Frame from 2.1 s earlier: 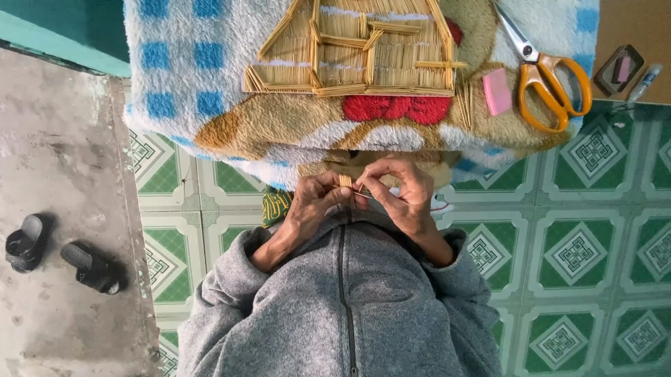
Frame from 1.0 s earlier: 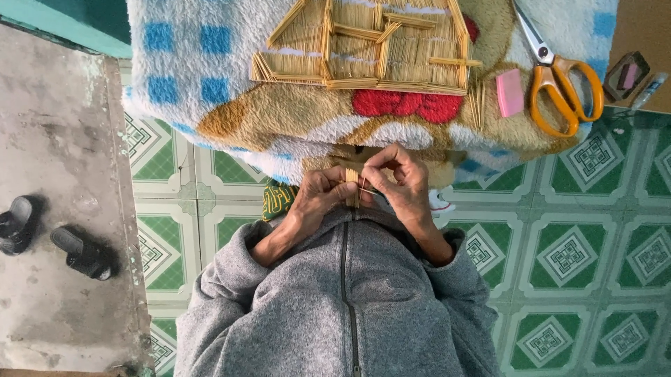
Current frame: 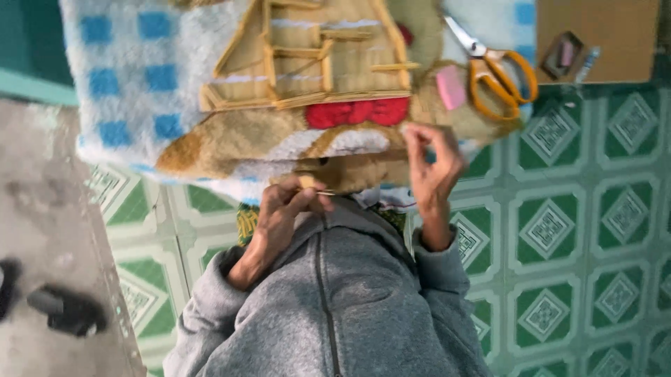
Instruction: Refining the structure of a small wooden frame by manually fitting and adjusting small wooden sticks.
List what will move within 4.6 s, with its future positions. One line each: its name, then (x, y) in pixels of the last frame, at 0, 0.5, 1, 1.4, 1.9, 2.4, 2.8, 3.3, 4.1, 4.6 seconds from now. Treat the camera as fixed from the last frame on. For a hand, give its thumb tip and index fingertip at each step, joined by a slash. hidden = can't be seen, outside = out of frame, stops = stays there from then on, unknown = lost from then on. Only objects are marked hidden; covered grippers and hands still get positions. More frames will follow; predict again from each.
small panel of wooden sticks: (310, 185) (316, 183) (335, 157) (331, 146) (322, 143) (318, 144) (314, 140) (313, 143) (322, 148) (315, 146)
thin wooden stick: hidden hidden hidden hidden (354, 137) (339, 145) (330, 148) (329, 150) (331, 148) hidden
left hand: (316, 190)/(324, 185) (320, 186)/(328, 182) (340, 164)/(348, 158) (336, 147)/(344, 139) (330, 142)/(337, 133) (325, 141)/(330, 136) (317, 139)/(322, 135) (319, 139)/(323, 138) (332, 150)/(335, 148) (318, 144)/(323, 139)
right hand: (409, 129)/(410, 127) (433, 106)/(436, 108) (447, 89)/(455, 89) (438, 102)/(441, 104) (365, 152)/(368, 148) (351, 151)/(355, 150) (337, 153)/(342, 152) (336, 152)/(338, 152) (347, 147)/(345, 147) (335, 159)/(343, 138)

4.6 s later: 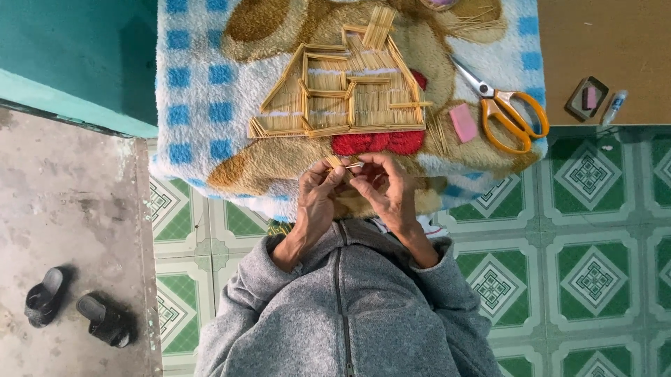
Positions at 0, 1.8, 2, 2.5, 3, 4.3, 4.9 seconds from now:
small panel of wooden sticks: (338, 165) (282, 203) (301, 191) (327, 189) (329, 189) (337, 190) (338, 191)
thin wooden stick: hidden hidden hidden (360, 195) (350, 195) (342, 188) hidden
left hand: (340, 164)/(345, 160) (292, 210)/(292, 215) (315, 196)/(316, 194) (337, 191)/(341, 189) (342, 190)/(345, 191) (352, 193)/(351, 200) (348, 195)/(351, 194)
right hand: (353, 175)/(361, 158) (484, 53)/(493, 38) (483, 106)/(495, 93) (358, 186)/(364, 177) (349, 187)/(351, 181) (342, 183)/(343, 179) (391, 161)/(393, 156)

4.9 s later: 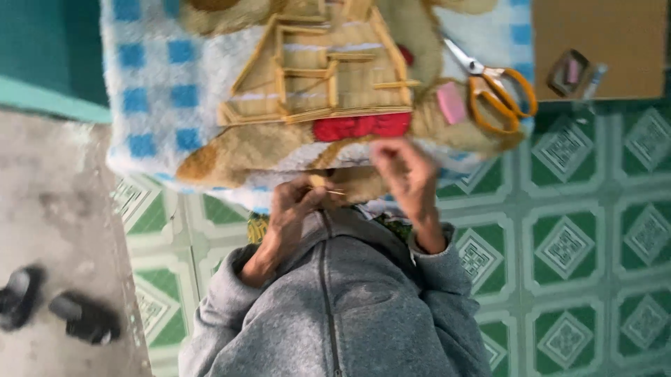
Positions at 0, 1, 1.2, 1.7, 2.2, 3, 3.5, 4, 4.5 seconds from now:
left hand: (331, 188)/(335, 186) (331, 184)/(334, 181) (329, 177)/(334, 174) (321, 178)/(326, 178) (316, 175)/(320, 178) (315, 177)/(317, 178) (327, 181)/(326, 184) (326, 179)/(322, 190) (335, 187)/(323, 194)
right hand: (376, 151)/(378, 145) (454, 115)/(458, 117) (395, 161)/(398, 163) (344, 187)/(347, 188) (331, 184)/(335, 185) (329, 188)/(336, 178) (331, 179)/(334, 183) (331, 179)/(332, 178) (328, 214)/(319, 165)

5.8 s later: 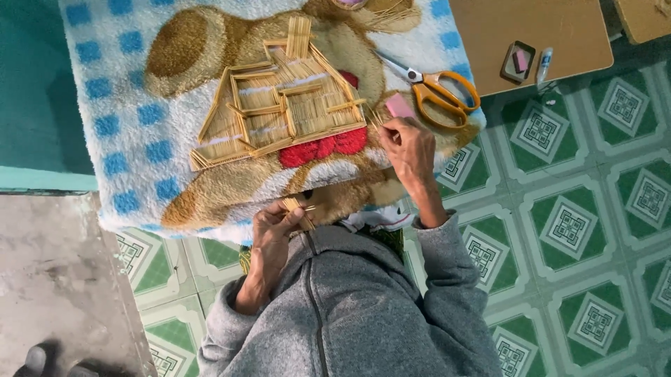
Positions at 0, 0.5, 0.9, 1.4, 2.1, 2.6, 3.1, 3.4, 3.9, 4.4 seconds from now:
small panel of wooden sticks: (296, 208) (288, 206) stops
thin wooden stick: (377, 123) (338, 166) (300, 207) (293, 208) (294, 208) hidden hidden hidden hidden hidden
thin wooden stick: hidden hidden hidden hidden hidden hidden (375, 123) (383, 113) (304, 200) (292, 204)
left hand: (300, 209)/(301, 206) (297, 206)/(295, 205) (294, 208)/(293, 207) (293, 207)/(291, 208) (289, 201)/(288, 205) (295, 203)/(293, 202) (296, 203)/(296, 202) (299, 203)/(298, 202) (294, 206)/(292, 205) (292, 204)/(291, 204)
right hand: (383, 129)/(385, 133) (333, 199)/(333, 195) (308, 214)/(310, 208) (300, 215)/(306, 211) (299, 215)/(305, 211) (361, 156)/(361, 155) (383, 131)/(385, 133) (386, 125)/(388, 127) (314, 209)/(314, 204) (303, 211)/(304, 207)

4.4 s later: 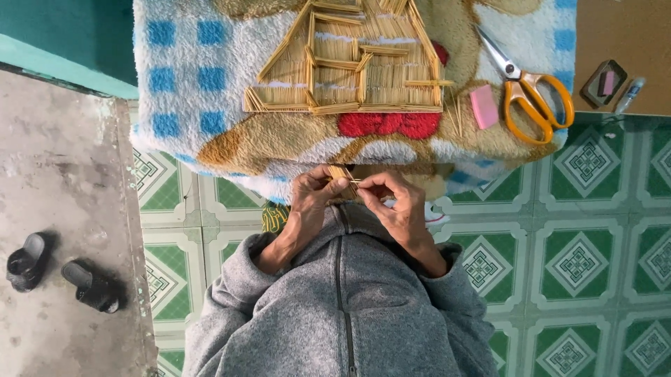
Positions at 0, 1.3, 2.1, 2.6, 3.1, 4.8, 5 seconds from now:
small panel of wooden sticks: (340, 177) (343, 179) (342, 178) (338, 176) (282, 195) (257, 199) (278, 191)
left hand: (350, 178)/(348, 176) (359, 179)/(352, 185) (358, 178)/(352, 180) (350, 180)/(347, 178) (287, 198)/(289, 203) (273, 203)/(269, 212) (284, 193)/(287, 196)
right hand: (359, 188)/(362, 184) (357, 180)/(360, 185) (355, 179)/(358, 186) (350, 180)/(354, 183) (304, 191)/(306, 176) (393, 189)/(367, 177) (495, 107)/(499, 104)

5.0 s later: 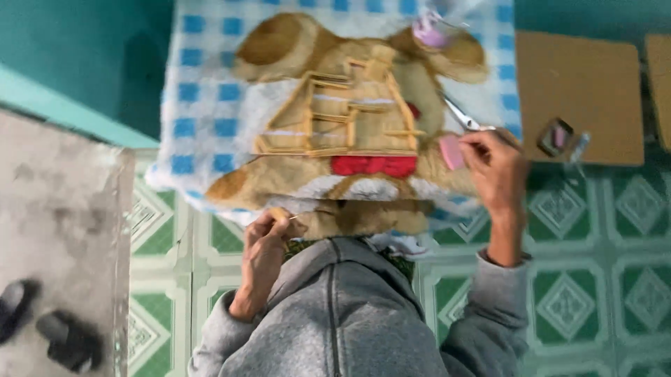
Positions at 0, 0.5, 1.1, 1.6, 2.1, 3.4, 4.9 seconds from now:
small panel of wooden sticks: (281, 217) (289, 212) (231, 226) (255, 219) (298, 213) (278, 223) (280, 211)
thin wooden stick: hidden hidden hidden hidden (434, 151) hidden (287, 211)
left hand: (287, 219)/(289, 221) (298, 216)/(299, 215) (239, 225)/(247, 227) (263, 224)/(263, 229) (303, 217)/(306, 214) (283, 225)/(285, 228) (282, 210)/(284, 208)
right hand: (457, 145)/(460, 143) (422, 160)/(430, 160) (389, 162)/(411, 127) (338, 202)/(320, 205) (433, 158)/(440, 157) outside (293, 216)/(296, 217)

